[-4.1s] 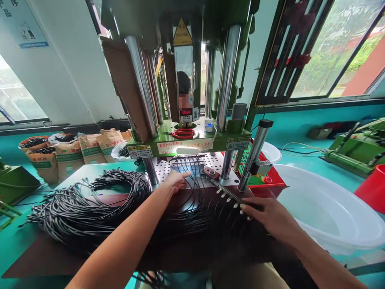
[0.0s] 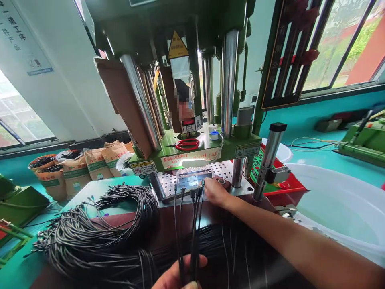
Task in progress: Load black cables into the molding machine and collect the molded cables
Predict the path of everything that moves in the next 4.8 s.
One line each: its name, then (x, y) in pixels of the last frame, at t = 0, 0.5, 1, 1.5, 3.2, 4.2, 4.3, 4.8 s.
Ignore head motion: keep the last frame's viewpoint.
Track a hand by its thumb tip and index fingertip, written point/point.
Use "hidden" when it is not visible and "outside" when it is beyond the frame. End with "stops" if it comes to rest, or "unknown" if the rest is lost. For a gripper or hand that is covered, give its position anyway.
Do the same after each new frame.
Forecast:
small bunch of black cables: (196, 207) (195, 219) (204, 201) (204, 206) (203, 202) stops
metal connector holder bar: (188, 193) (183, 200) stops
right hand: (198, 188)/(201, 189) (208, 191)/(196, 199) (200, 199)/(195, 203) (201, 199)/(195, 210) (199, 208)/(199, 215) (200, 208)/(200, 216) (201, 208)/(202, 218) (201, 214)/(205, 216)

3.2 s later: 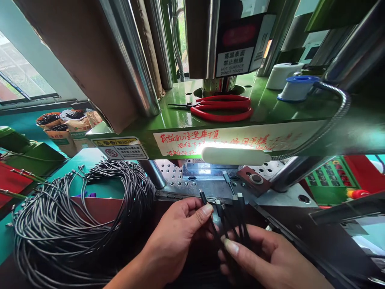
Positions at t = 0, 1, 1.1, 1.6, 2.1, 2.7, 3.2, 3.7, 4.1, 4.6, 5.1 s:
small bunch of black cables: (227, 227) (232, 226) (232, 226) (232, 229) (233, 228) (235, 230) (233, 229) (234, 230) (235, 230) (235, 231) (224, 233)
left hand: (216, 206)/(218, 215) (232, 228)/(227, 217) (233, 228)/(228, 218) (225, 215)/(229, 221) (235, 234)/(231, 217) (218, 205)/(221, 217) (230, 219)/(229, 223) (231, 222)/(233, 221) (228, 222)/(225, 221) (224, 212)/(225, 219) (219, 205)/(220, 215)
right hand: (222, 244)/(216, 242) (224, 244)/(218, 247) (225, 244)/(222, 252) (222, 253)/(228, 251) (221, 253)/(224, 253) (227, 233)/(229, 254) (231, 231)/(235, 260) (228, 233)/(235, 255) (227, 240)/(233, 250) (224, 243)/(231, 249) (221, 245)/(221, 272)

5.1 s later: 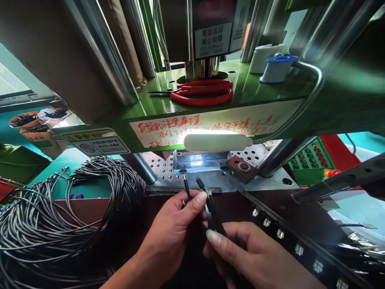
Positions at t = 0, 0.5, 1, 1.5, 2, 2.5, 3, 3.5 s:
left hand: (206, 194)/(207, 204) (196, 190)/(192, 208) (197, 190)/(196, 209) (199, 192)/(202, 199) (208, 198)/(209, 199) (204, 196)/(207, 207) (202, 191)/(201, 203) (202, 191)/(200, 197)
right hand: (207, 233)/(209, 258) (213, 222)/(213, 248) (212, 225)/(221, 253) (210, 227)/(221, 243) (211, 225)/(222, 244) (210, 221)/(214, 240) (210, 229)/(209, 251) (212, 224)/(211, 237)

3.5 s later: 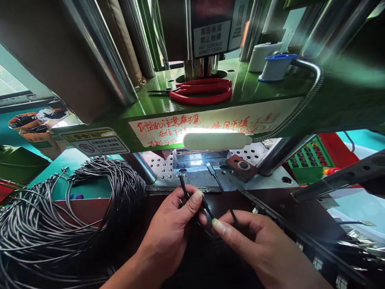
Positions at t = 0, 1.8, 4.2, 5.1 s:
small bunch of black cables: (211, 217) (201, 210) hidden hidden
metal connector holder bar: (292, 234) (292, 234) (297, 235) (211, 170)
small bunch of black cables: hidden hidden (268, 270) (212, 208)
left hand: (202, 190)/(200, 196) (189, 185)/(193, 189) (73, 214)/(82, 208) (176, 159)/(176, 170)
right hand: (212, 223)/(212, 236) (217, 223)/(222, 247) outside/(341, 251) (254, 165)/(242, 162)

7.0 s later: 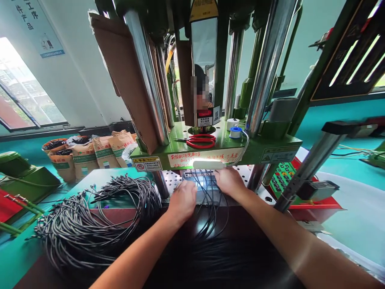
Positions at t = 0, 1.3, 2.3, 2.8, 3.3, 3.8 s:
metal connector holder bar: (200, 173) (204, 172) (208, 172) (207, 171) (207, 171) (202, 170)
left hand: (198, 188)/(198, 191) (201, 179)/(205, 173) (203, 178)/(207, 173) (203, 177)/(205, 171) (200, 180)/(200, 171) (202, 180)/(201, 171)
right hand: (214, 173)/(213, 173) (213, 179)/(210, 175) (213, 173)/(212, 174) (212, 174)/(211, 173) (216, 177)/(214, 175) (206, 179)/(206, 172)

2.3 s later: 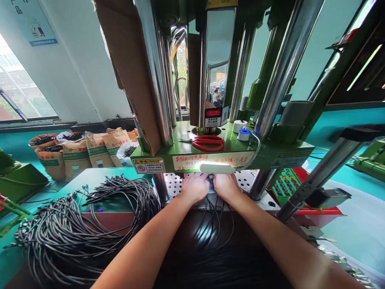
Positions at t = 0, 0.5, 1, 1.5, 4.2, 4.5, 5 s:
small bunch of black cables: (214, 213) (210, 214) (210, 214) (209, 213) (223, 225) (218, 228) (218, 229)
left hand: (205, 181)/(208, 175) (205, 180)/(207, 173) (201, 183)/(201, 174) (204, 183)/(202, 174) outside (202, 226)/(200, 213) (209, 229)/(207, 219)
right hand: (215, 175)/(213, 176) (214, 177)/(212, 176) (219, 180)/(216, 177) (208, 183)/(208, 174) outside (236, 207)/(236, 210) (228, 212)/(224, 213)

